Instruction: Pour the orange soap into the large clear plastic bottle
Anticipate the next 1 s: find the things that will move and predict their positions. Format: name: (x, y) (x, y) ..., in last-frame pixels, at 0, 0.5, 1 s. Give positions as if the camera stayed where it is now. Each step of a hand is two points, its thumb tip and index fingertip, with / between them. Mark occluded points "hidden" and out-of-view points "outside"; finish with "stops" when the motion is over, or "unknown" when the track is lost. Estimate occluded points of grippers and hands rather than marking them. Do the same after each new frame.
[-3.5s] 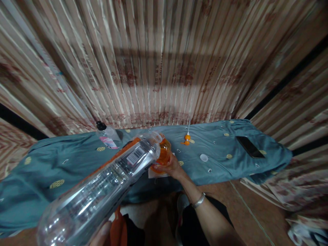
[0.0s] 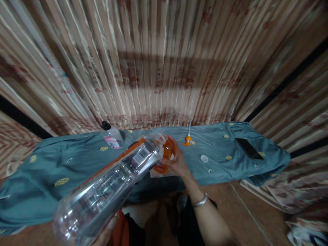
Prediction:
right hand: (155, 161)/(166, 137) (156, 153)/(164, 137) (156, 148)/(163, 136)

